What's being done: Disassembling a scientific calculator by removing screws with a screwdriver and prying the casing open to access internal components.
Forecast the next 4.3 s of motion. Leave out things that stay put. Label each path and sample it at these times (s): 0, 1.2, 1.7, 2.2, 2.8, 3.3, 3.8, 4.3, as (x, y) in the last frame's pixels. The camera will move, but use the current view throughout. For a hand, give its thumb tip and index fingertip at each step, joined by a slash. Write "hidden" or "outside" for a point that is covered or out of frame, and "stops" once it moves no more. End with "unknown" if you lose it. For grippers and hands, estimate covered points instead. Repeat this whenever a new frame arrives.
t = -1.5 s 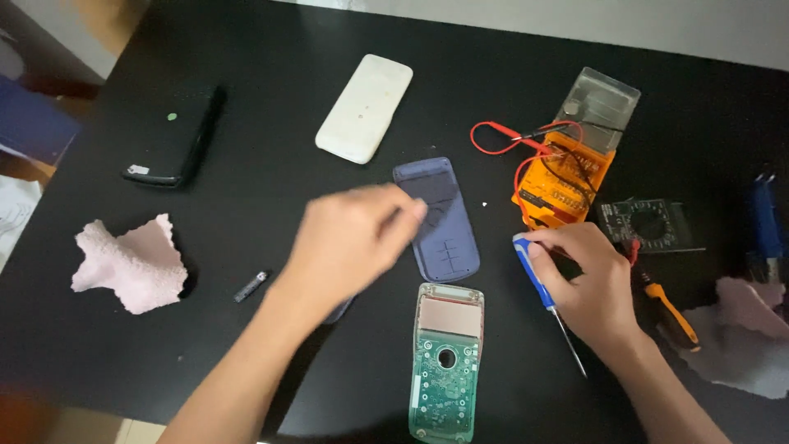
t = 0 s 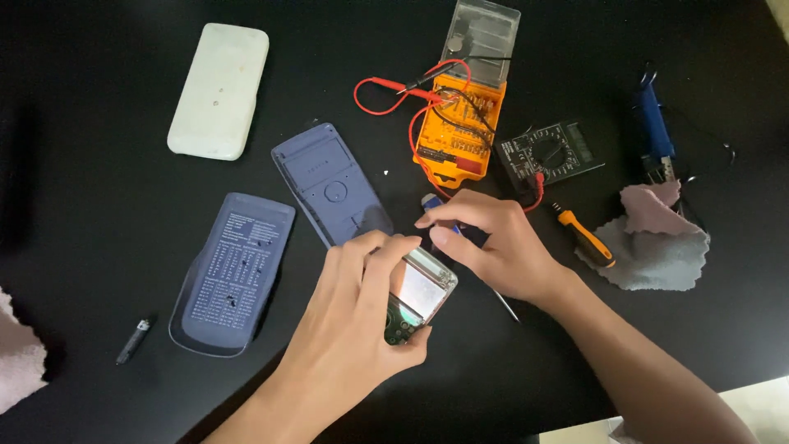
calculator body with green circuit board: (402, 302) (374, 321) (374, 321) (374, 321) (374, 321) (374, 321) (382, 323) (385, 324)
small black battery: (133, 342) (139, 328) (151, 334) (219, 349) (405, 250) (415, 261) (425, 236) (426, 244)
left hand: (418, 334)/(411, 242) (110, 368)/(120, 332) (98, 391)/(109, 364) (191, 417)/(203, 377) (384, 285)/(383, 275) (394, 281)/(389, 275) (397, 290)/(401, 276) (400, 298)/(402, 279)
right hand: (432, 232)/(419, 225) (435, 233)/(420, 210) (427, 223)/(414, 196) (464, 211)/(441, 185) (410, 275)/(402, 245) (415, 281)/(396, 251) (424, 259)/(423, 227) (423, 263)/(419, 240)

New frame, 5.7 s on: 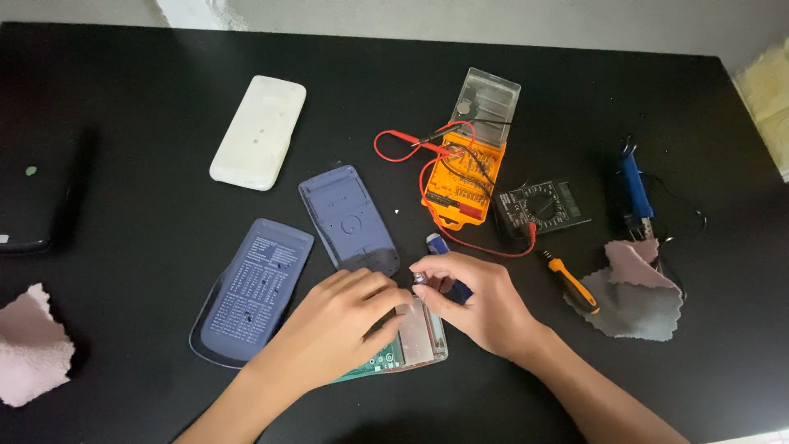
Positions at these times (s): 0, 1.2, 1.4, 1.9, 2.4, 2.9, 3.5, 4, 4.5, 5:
small black battery: (420, 279) (420, 279) (420, 280) (419, 279) (419, 279) (417, 281) (434, 274) (432, 305) (431, 321) (424, 312)
left hand: (402, 319)/(405, 307) (401, 319)/(402, 308) (401, 318)/(403, 308) (401, 321)/(403, 307) (401, 318)/(403, 307) (399, 320)/(405, 310) (397, 373)/(401, 293) (394, 367)/(402, 296) (391, 369)/(397, 295) (403, 374)/(381, 311)
right hand: (419, 292)/(413, 269) (418, 292)/(412, 271) (418, 292)/(412, 271) (418, 293)/(412, 271) (417, 291)/(412, 271) (415, 294)/(410, 273) (427, 287)/(425, 268) (429, 304)/(424, 292) (425, 326)/(438, 318) (425, 364)/(427, 310)

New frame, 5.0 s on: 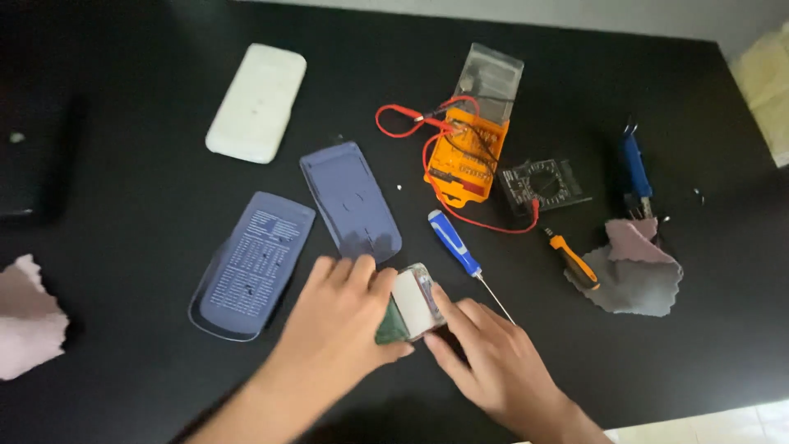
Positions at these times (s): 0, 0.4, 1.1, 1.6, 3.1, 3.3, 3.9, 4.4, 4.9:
calculator body with green circuit board: (392, 314) (417, 354) (404, 354) (404, 354) (373, 343) hidden hidden hidden hidden
blue calculator back casing: (351, 203) (351, 203) (351, 203) (359, 190) (406, 362) (397, 355) (401, 352) (406, 348) (442, 349)
small black battery: (428, 291) (412, 279) (412, 279) (412, 279) hidden hidden hidden hidden hidden
left hand: (407, 352)/(387, 289) (376, 349)/(344, 300) (360, 328)/(354, 296) (402, 195)/(347, 138) (398, 396)/(371, 332) (425, 414)/(388, 334) (429, 399)/(383, 335) (418, 370)/(398, 326) (426, 406)/(419, 370)
right hand: (430, 342)/(433, 288) (439, 366)/(442, 317) (451, 372)/(443, 334) (452, 372)/(447, 332) (428, 344)/(453, 283) (412, 351)/(430, 293) (425, 339)/(443, 285) (432, 342)/(447, 285) (481, 342)/(461, 314)

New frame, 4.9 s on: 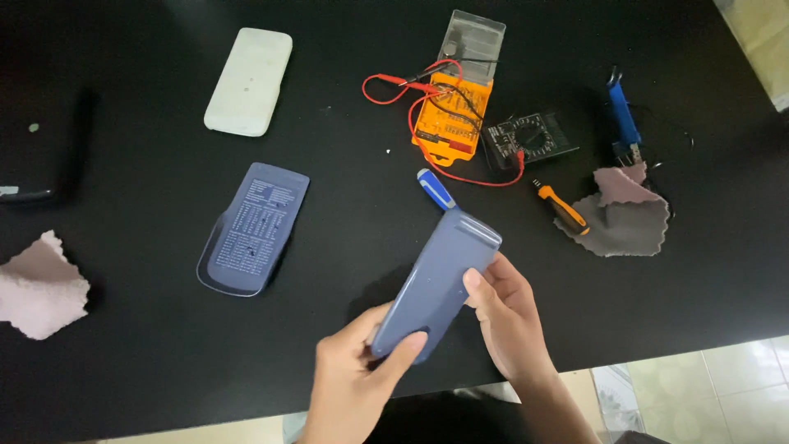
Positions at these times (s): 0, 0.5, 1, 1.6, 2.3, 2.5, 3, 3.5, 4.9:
blue calculator back casing: (435, 287) (415, 328) (384, 302) (377, 307) stops
blue-handled screwdriver: (441, 199) (441, 199) (441, 199) (441, 199) (441, 199) (445, 189) (448, 177) (448, 173) (451, 183)
tiny screw: hidden hidden hidden hidden hidden hidden hidden (328, 208) (343, 213)
left hand: (420, 333)/(415, 308) (374, 359)/(364, 326) (377, 332)/(343, 308) (306, 292)/(295, 297) (276, 216)/(269, 231) (268, 180)/(266, 190) (286, 171)/(291, 171) (323, 215)/(320, 202) (344, 224)/(321, 187)
right hand: (470, 274)/(452, 254) (458, 297)/(456, 271) (405, 261)/(403, 233) (439, 223)/(440, 186) (451, 184)/(462, 185) (428, 200)/(461, 195) (442, 168)/(432, 148) (465, 166)/(445, 168) (469, 180)/(449, 180)

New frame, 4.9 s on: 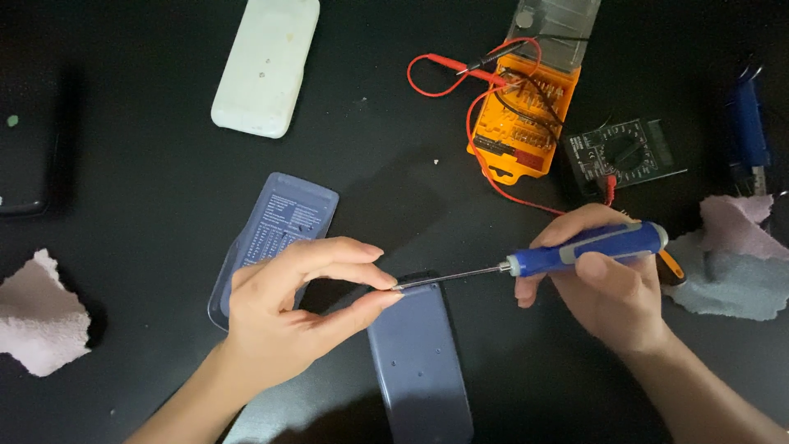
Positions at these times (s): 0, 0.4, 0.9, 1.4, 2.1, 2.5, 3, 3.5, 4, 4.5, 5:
blue calculator back casing: (418, 366) (418, 366) (416, 361) (416, 357) (417, 355) (416, 354) (416, 354) (416, 355) (427, 383) stops
blue-handled screwdriver: (549, 258) (554, 253) (504, 244) (485, 240) (486, 236) (482, 239) (484, 241) (467, 260) (469, 266) (506, 265) (496, 259)
tiny screw: (397, 287) (394, 283) (441, 287) (437, 273) (436, 268) (434, 270) (434, 273) hidden hidden hidden hidden
left hand: (397, 298)/(371, 259) (402, 303)/(378, 256) (407, 325)/(404, 262) (406, 327)/(401, 276) (406, 326)/(406, 275) (407, 326)/(404, 277) (406, 325)/(406, 275) (407, 327)/(405, 275) (465, 312)/(447, 223) (405, 301)/(475, 271) (429, 291)/(437, 291)
right hand: (579, 261)/(542, 245) (594, 251)/(553, 240) (475, 243)/(488, 244) (445, 246)/(464, 244) (447, 243)/(464, 239) (443, 246)/(461, 242) (445, 248)/(461, 244) (429, 278)/(455, 262) (456, 264)/(499, 260) (435, 297)/(474, 279) (447, 303)/(472, 287)

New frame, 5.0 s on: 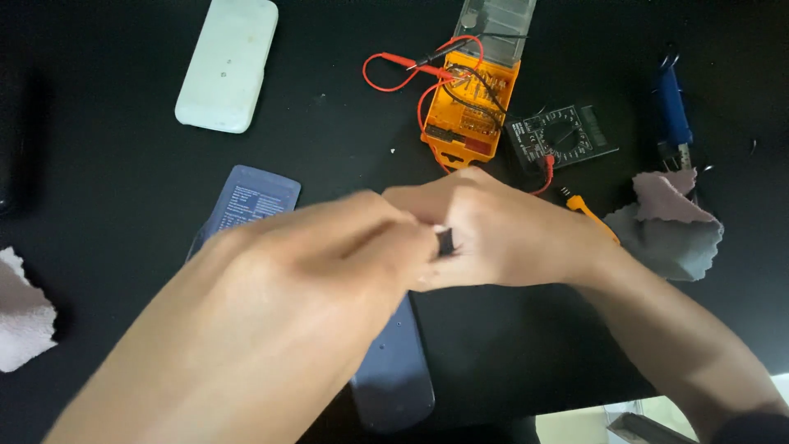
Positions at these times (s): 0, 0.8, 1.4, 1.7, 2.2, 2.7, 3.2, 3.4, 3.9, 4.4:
left hand: (367, 254)/(372, 252) (333, 249)/(365, 257) (317, 288)/(388, 280) (337, 273)/(405, 251) (299, 271)/(362, 264) (279, 283)/(370, 267) (337, 262)/(389, 258) (373, 262)/(397, 250) (375, 261)/(388, 253) unknown
right hand: (394, 273)/(415, 257) (387, 266)/(433, 243) (400, 263)/(448, 242) (392, 271)/(436, 251) (392, 265)/(425, 244) (402, 270)/(417, 259) (417, 270)/(429, 240) (411, 267)/(443, 246) (407, 268)/(437, 234) (416, 258)/(428, 257)

